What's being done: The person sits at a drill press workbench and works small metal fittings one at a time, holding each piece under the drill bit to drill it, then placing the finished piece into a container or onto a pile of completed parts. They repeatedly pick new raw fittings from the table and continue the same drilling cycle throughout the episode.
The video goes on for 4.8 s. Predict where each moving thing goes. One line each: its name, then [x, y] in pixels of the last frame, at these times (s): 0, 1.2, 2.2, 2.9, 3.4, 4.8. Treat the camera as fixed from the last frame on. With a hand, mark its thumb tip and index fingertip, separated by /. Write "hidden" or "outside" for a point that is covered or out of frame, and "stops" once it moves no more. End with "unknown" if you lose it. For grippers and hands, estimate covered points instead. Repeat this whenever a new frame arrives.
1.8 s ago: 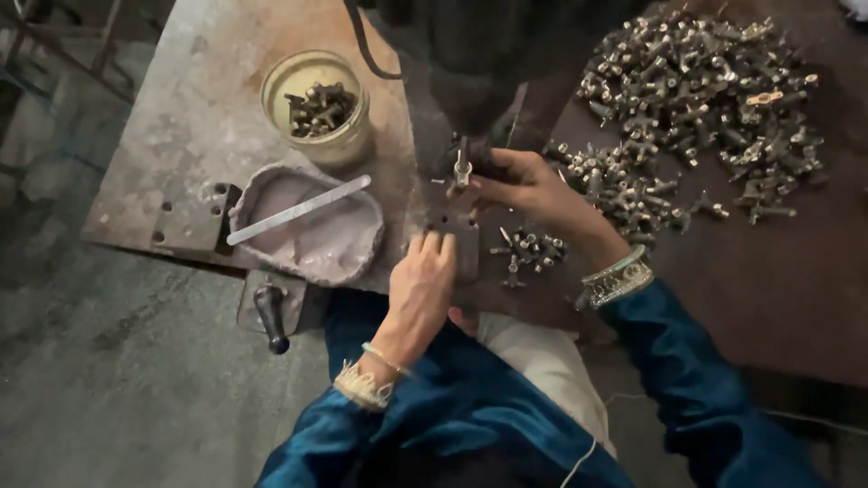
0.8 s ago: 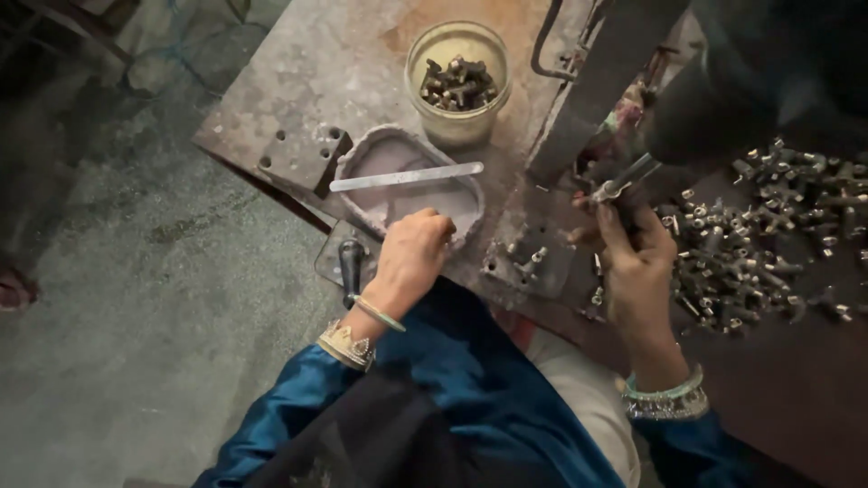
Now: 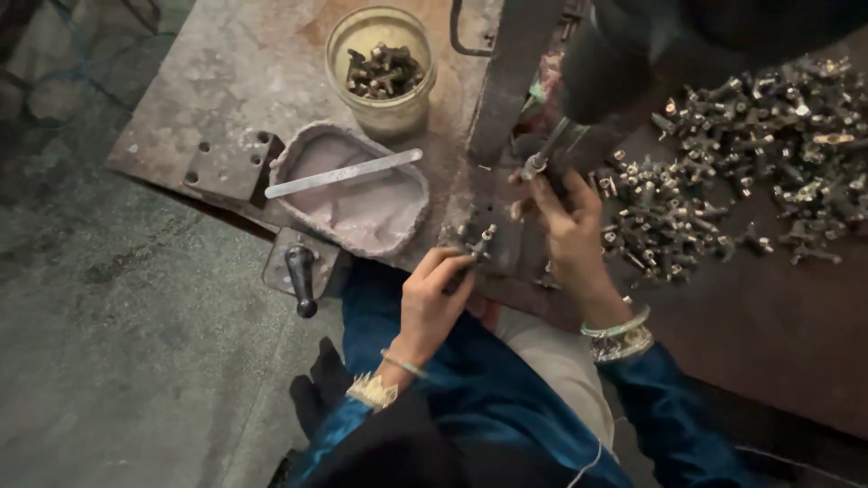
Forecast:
metal valve fitting: [534, 165] [532, 145] [533, 154] [514, 188] [538, 151] hidden
metal valve fitting: [481, 244] [470, 219] [473, 237] [472, 195] [520, 159] [494, 225]
left hand: [472, 272]/[471, 258] [475, 228]/[471, 199] [473, 246]/[466, 215] [460, 203]/[465, 165] [507, 174]/[466, 114] [438, 176]/[435, 148]
right hand: [540, 178]/[529, 164] [537, 167]/[529, 148] [540, 169]/[529, 146] [522, 198]/[513, 185] [539, 178]/[531, 156] [525, 251]/[512, 232]

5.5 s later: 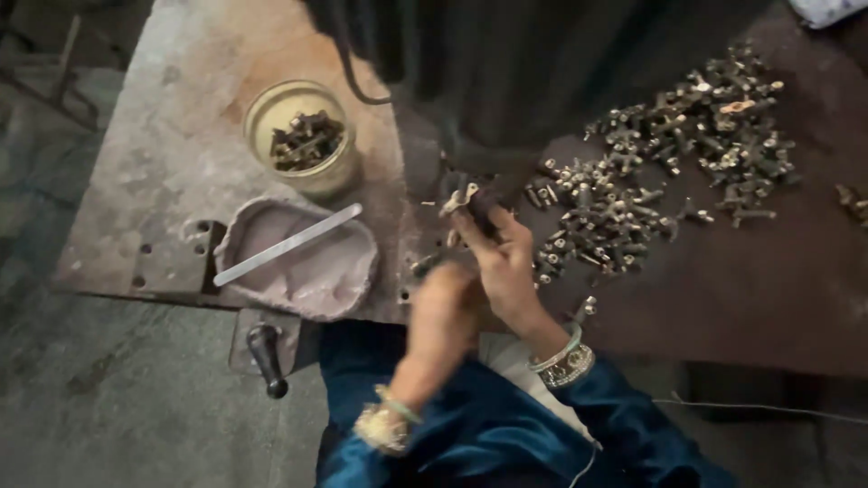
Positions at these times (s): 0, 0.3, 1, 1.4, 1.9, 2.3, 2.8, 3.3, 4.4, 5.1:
metal valve fitting: hidden hidden [497, 331] [535, 305] [483, 292] [440, 263] [441, 278] stops
small metal pin: hidden hidden hidden hidden hidden [487, 286] [413, 292] [337, 297] [429, 305] hidden
left hand: [466, 270]/[469, 253] [521, 210]/[538, 188] [477, 331]/[489, 312] [505, 327]/[515, 297] [469, 327]/[482, 288] [446, 311]/[448, 264] [502, 316]/[502, 292] [326, 306]/[335, 290] [433, 321]/[426, 307] [419, 291]/[421, 257]

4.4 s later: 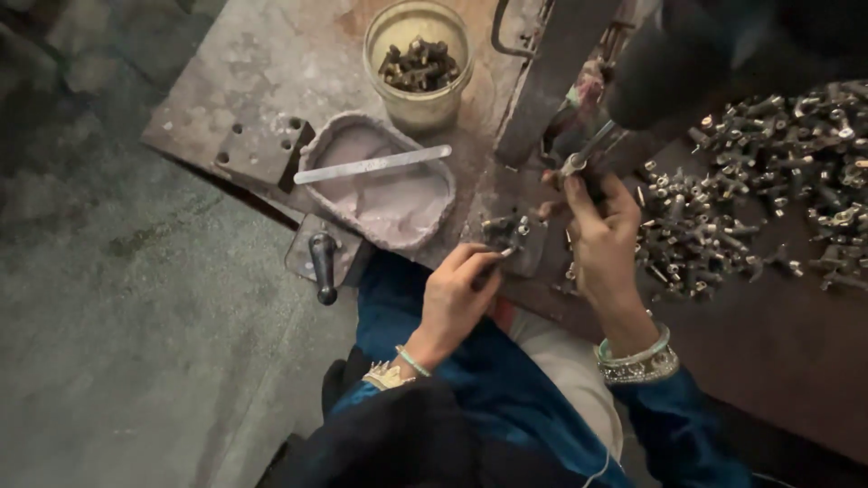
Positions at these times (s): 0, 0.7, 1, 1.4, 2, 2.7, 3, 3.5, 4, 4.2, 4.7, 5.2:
metal valve fitting: [517, 235] [517, 235] [494, 229] [537, 183] [529, 221] [562, 167] [569, 165] [551, 162] [558, 152] [557, 148] [562, 153] [562, 155]
metal valve fitting: hidden hidden hidden hidden hidden hidden hidden hidden [592, 276] [612, 273] [517, 214] [516, 235]
small metal pin: hidden hidden hidden hidden hidden hidden hidden hidden hidden hidden [570, 251] [515, 238]
left hand: [498, 272]/[497, 257] [491, 241]/[505, 207] [487, 234]/[487, 213] [521, 201]/[507, 150] [515, 224]/[515, 201] [554, 188]/[547, 153] [534, 191]/[530, 152] [591, 180]/[609, 164] [574, 264]/[575, 236] [581, 287]/[588, 254] [510, 266]/[529, 226] [550, 276]/[561, 254]
right hand: [571, 178]/[563, 165] [571, 181]/[563, 165] [570, 183]/[562, 168] [567, 192]/[557, 177] [546, 236]/[547, 214] [556, 198]/[551, 176] [575, 180]/[569, 170] [554, 185]/[548, 165] [575, 166]/[559, 152] [568, 165]/[548, 152] [570, 170]/[550, 155] [559, 181]/[547, 160]

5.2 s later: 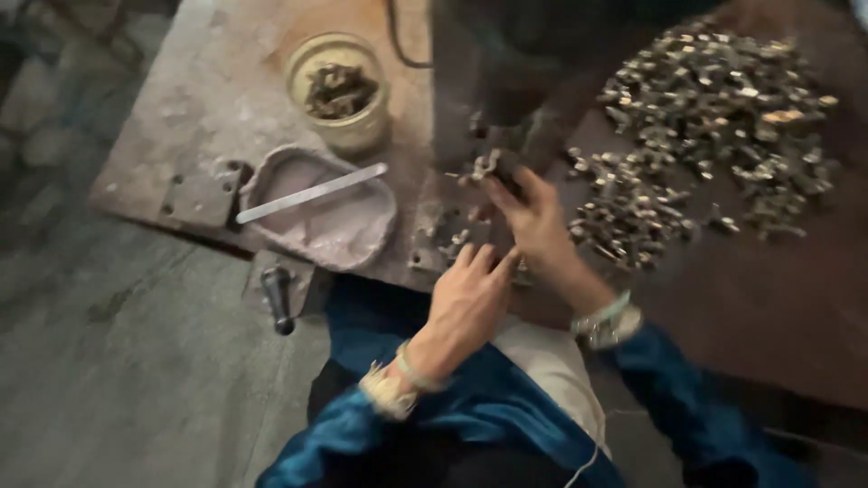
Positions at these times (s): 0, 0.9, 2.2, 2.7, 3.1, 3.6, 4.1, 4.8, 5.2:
metal valve fitting: [484, 165] [490, 179] [483, 169] [487, 180] [477, 240] hidden hidden hidden hidden
metal valve fitting: [457, 245] [457, 245] [457, 245] [447, 201] [440, 249] [463, 254] [481, 215] [483, 174] [483, 174]
small metal pin: [460, 250] [373, 244] [436, 222] hidden hidden hidden hidden hidden hidden
left hand: [499, 281]/[505, 258] [361, 249]/[363, 238] [433, 240]/[427, 223] [433, 218]/[416, 177] [433, 252]/[444, 221] [393, 194]/[386, 171] [475, 235]/[463, 207] [518, 280]/[515, 270] [492, 281]/[505, 269]
right hand: [484, 190]/[472, 172] [489, 192]/[483, 180] [483, 191]/[474, 182] [493, 197]/[485, 185] [486, 252]/[479, 236] [514, 254]/[490, 226] [485, 234]/[482, 208] [491, 192]/[476, 182] [492, 188]/[475, 176]

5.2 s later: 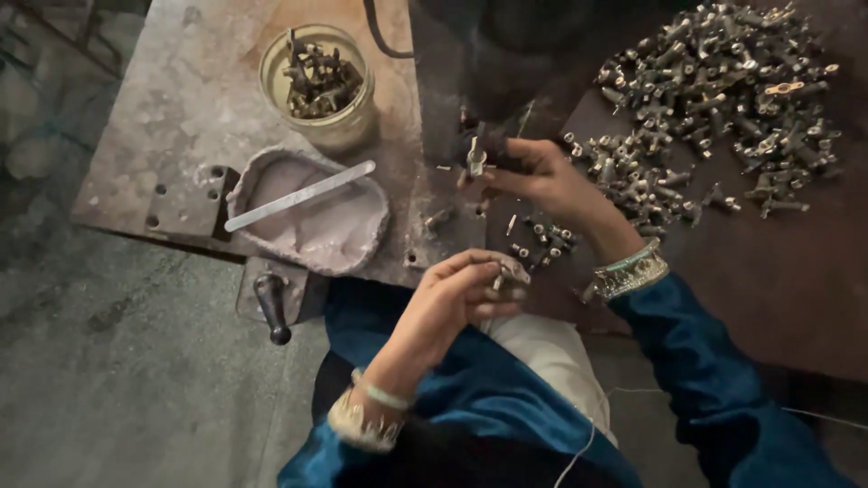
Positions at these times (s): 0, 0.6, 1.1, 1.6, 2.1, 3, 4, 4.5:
metal valve fitting: [509, 277] [440, 227] [456, 238] [444, 244] [444, 244] [444, 244] [427, 247] [437, 184]
small metal pin: hidden [506, 236] [455, 238] [401, 240] [343, 242] [422, 265] hidden hidden
left hand: [492, 268]/[504, 255] [460, 258]/[460, 236] [494, 284]/[496, 263] [489, 300]/[493, 273] [339, 248]/[343, 238] [420, 281]/[415, 270] [436, 253]/[425, 232] [421, 201]/[393, 153]
right hand: [486, 171]/[468, 160] [484, 175]/[465, 161] [488, 175]/[475, 153] [477, 175]/[466, 162] [484, 175]/[474, 157] [480, 175]/[472, 158] [486, 183]/[476, 169] [487, 192]/[480, 172]

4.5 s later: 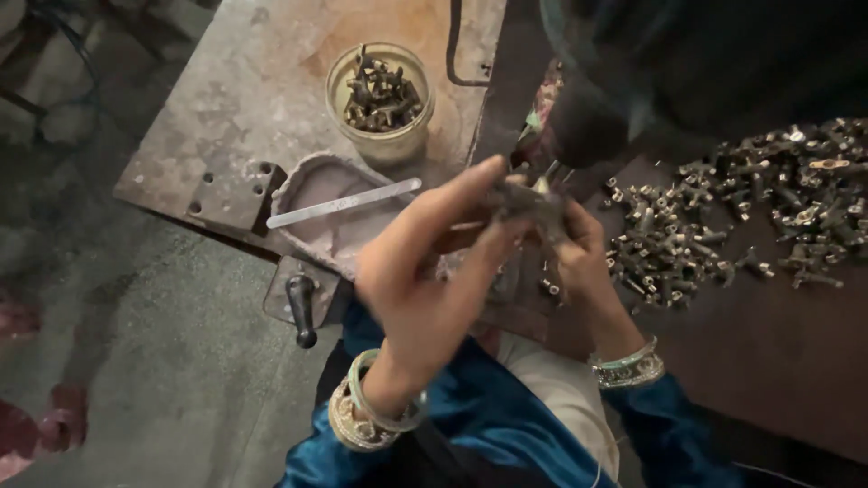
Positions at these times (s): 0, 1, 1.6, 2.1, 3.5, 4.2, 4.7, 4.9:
metal valve fitting: [522, 206] [508, 249] [533, 181] [535, 179] [539, 181] [536, 190] [542, 185] [536, 191]
metal valve fitting: hidden hidden hidden [555, 314] [507, 235] stops
small metal pin: hidden hidden [561, 251] [561, 251] [402, 252] [427, 244] [497, 259] [499, 259]
left hand: [503, 220]/[484, 170] [492, 258]/[486, 238] [503, 250]/[514, 234] [545, 327]/[549, 306] [406, 261]/[409, 251] [416, 261]/[419, 249] [493, 284]/[490, 270] [495, 283]/[498, 270]
right hand: [540, 216]/[534, 196] [523, 274]/[521, 249] [549, 192]/[540, 177] [543, 199]/[523, 186] [536, 200]/[531, 177] [542, 205]/[535, 186] [540, 207]/[531, 195] [540, 206]/[531, 193]

